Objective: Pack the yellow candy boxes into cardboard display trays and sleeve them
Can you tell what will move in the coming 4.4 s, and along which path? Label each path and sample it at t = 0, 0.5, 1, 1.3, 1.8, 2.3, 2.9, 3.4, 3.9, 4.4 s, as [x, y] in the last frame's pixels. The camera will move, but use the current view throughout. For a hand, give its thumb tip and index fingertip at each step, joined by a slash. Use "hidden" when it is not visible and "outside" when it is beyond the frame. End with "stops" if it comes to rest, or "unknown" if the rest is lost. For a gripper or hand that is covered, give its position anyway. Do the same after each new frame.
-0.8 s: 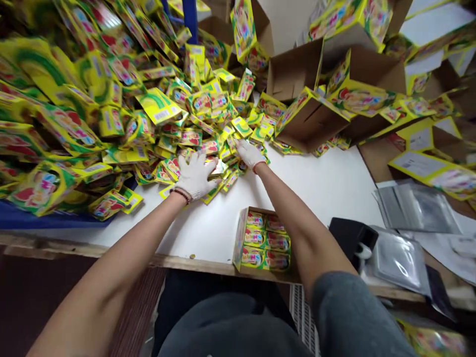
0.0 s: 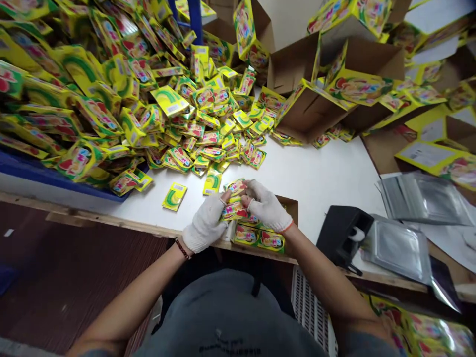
yellow candy box: [235, 209] [260, 222] [248, 235] stops
yellow candy box: hidden [225, 217] [219, 213] [237, 214] [254, 211] [247, 209] [250, 202] stops
yellow candy box: [213, 182] [213, 182] [213, 182] [213, 182] [216, 179] [231, 195] [251, 217] stops
yellow candy box: [237, 187] [238, 187] [238, 187] [238, 187] [238, 187] [238, 187] [238, 187] [238, 187] [236, 183] [271, 211]
left hand: [225, 217]/[230, 192] [224, 217]/[222, 204] [220, 223]/[211, 207] [231, 227]/[226, 200] [232, 195]/[226, 184] unknown
right hand: [241, 199]/[240, 186] [263, 219]/[255, 213] [253, 229]/[254, 225] [258, 213]/[253, 208] [260, 213]/[254, 206] [249, 207]/[245, 205] [258, 202]/[251, 199] [263, 207]/[259, 201] [269, 207]/[270, 196] [271, 212]/[269, 206]

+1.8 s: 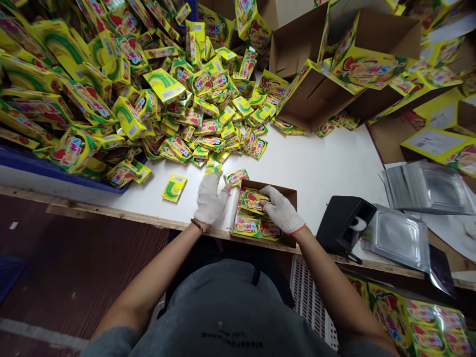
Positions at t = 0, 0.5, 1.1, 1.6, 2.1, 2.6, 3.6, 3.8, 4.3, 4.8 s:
yellow candy box: [254, 201] [246, 200] [249, 192] stops
yellow candy box: [214, 169] [229, 185] [250, 207] stops
yellow candy box: [237, 178] [237, 178] [237, 178] [237, 178] [235, 174] [271, 200] [271, 233] stops
yellow candy box: [175, 188] [175, 188] [175, 188] [175, 188] [175, 188] [175, 188] [192, 186] [238, 202] [272, 214] [269, 212]
right hand: [259, 203]/[254, 196] [249, 197]/[244, 196] [257, 192]/[250, 189] [262, 198]/[258, 191] [269, 198]/[270, 186] [270, 202]/[269, 196] [264, 221]/[261, 218] [252, 205]/[243, 194] [276, 212]/[273, 205] [272, 208]/[267, 200]

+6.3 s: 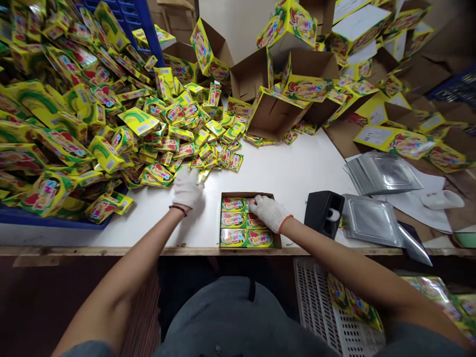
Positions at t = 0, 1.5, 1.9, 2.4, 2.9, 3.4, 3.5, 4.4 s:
yellow candy box: hidden hidden [187, 190] [235, 214] [232, 218] stops
yellow candy box: hidden hidden hidden [193, 187] [206, 196] [242, 193] [243, 193] [256, 206]
left hand: [204, 183]/[202, 179] [173, 182]/[165, 175] [186, 188]/[180, 191] [205, 196]/[194, 188] [207, 210]/[196, 193] [232, 216]/[228, 199] [228, 217]/[226, 207] [172, 210]/[158, 201]
right hand: [258, 209]/[254, 207] [238, 234]/[236, 235] [235, 210]/[230, 207] [243, 210]/[241, 209] [238, 216]/[237, 215] [241, 198]/[238, 185] [245, 197]/[239, 185] [249, 212]/[245, 202]

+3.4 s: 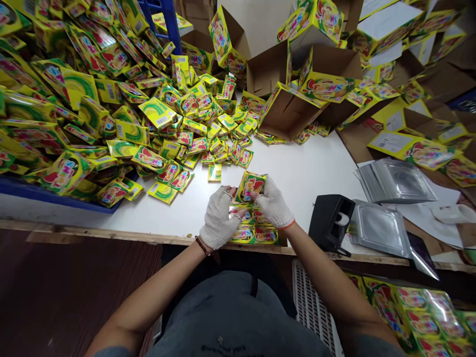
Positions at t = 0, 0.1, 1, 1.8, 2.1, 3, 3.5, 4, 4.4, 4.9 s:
yellow candy box: [251, 187] [252, 188] [263, 202] [264, 201] [264, 201] [264, 201] [264, 201] [264, 201] hidden hidden
yellow candy box: [162, 192] [162, 192] [169, 193] [249, 205] [269, 228] [265, 233] stops
yellow candy box: [181, 179] [181, 179] [181, 179] [181, 179] [181, 179] [237, 194] [270, 214] [261, 215] [265, 215] [265, 215]
yellow candy box: [169, 172] [169, 172] [169, 172] [169, 172] [169, 172] [169, 172] [169, 172] [190, 184] [257, 199] [262, 200]
left hand: [240, 210]/[237, 193] [235, 211]/[234, 201] [178, 200]/[165, 190] [247, 212]/[250, 193] [238, 209]/[237, 197] [229, 206]/[225, 186] [220, 198]/[214, 181] [190, 194]/[183, 188] [238, 212]/[250, 197] [247, 223]/[245, 215]
right hand: [250, 192]/[247, 180] [254, 192]/[248, 180] [255, 208]/[252, 197] [257, 213]/[248, 192] [269, 225]/[259, 218] [265, 229]/[260, 228] [271, 210]/[267, 209] [265, 216]/[262, 214] [259, 197]/[252, 191] [261, 195]/[260, 193]

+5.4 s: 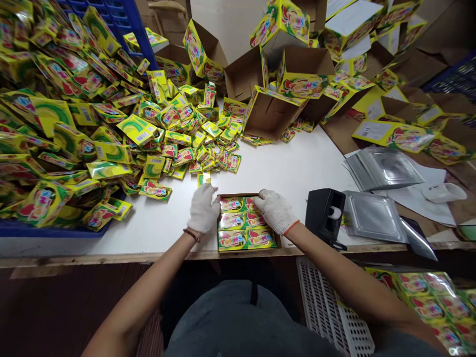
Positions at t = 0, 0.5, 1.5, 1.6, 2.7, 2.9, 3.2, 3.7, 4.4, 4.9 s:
yellow candy box: [204, 178] [203, 184] [230, 240] stops
yellow candy box: [155, 190] [155, 190] [155, 190] [151, 197] [225, 219] [222, 225] [227, 224] stops
yellow candy box: hidden hidden hidden hidden [115, 211] [151, 217] [213, 206] [230, 207] [227, 208] [228, 204]
yellow candy box: hidden hidden hidden hidden [147, 173] [147, 173] [147, 173] [147, 173] [163, 178] [198, 201]
left hand: [218, 198]/[218, 192] [207, 189]/[203, 185] [188, 200]/[180, 195] [163, 189]/[156, 189] [133, 216]/[121, 210] [162, 212]/[149, 205] [204, 203]/[199, 207] [215, 204]/[208, 196] [172, 185]/[166, 182] [205, 205]/[199, 199]
right hand: [257, 207]/[255, 204] [257, 216]/[249, 206] [236, 234]/[232, 234] [231, 237]/[230, 238] [233, 212]/[231, 218] [228, 217]/[227, 220] [230, 224]/[221, 215] [238, 199]/[235, 199] [226, 209]/[228, 201] [228, 213]/[222, 200]

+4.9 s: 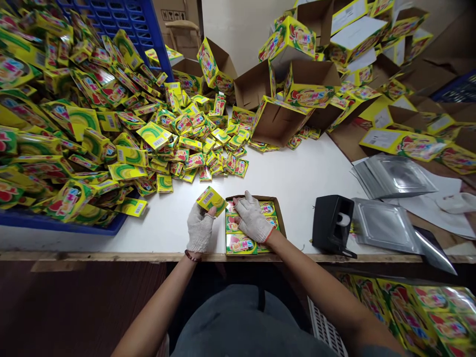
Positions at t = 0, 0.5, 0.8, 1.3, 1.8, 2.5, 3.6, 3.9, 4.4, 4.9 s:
yellow candy box: [211, 201] [221, 205] [246, 218] [267, 241] stops
yellow candy box: [164, 183] [164, 183] [164, 183] [164, 183] [161, 184] [247, 225] [261, 226] stops
yellow candy box: hidden hidden hidden hidden hidden hidden [164, 226] [217, 220] [268, 197] [261, 208]
left hand: [216, 206]/[209, 201] [222, 209]/[217, 201] [241, 222]/[244, 212] [245, 243]/[249, 238] [176, 185]/[166, 183] [222, 206]/[225, 205] [161, 228]/[162, 221] [204, 214]/[218, 215] [250, 210]/[254, 208] [252, 236]/[250, 220]
right hand: [236, 216]/[231, 203] [240, 215]/[240, 195] [260, 199]/[252, 183] [264, 233]/[262, 235] [253, 232]/[255, 235] [254, 220]/[246, 221] [259, 221]/[256, 217] [258, 220]/[252, 218] [266, 193]/[263, 183] [252, 202]/[254, 200]

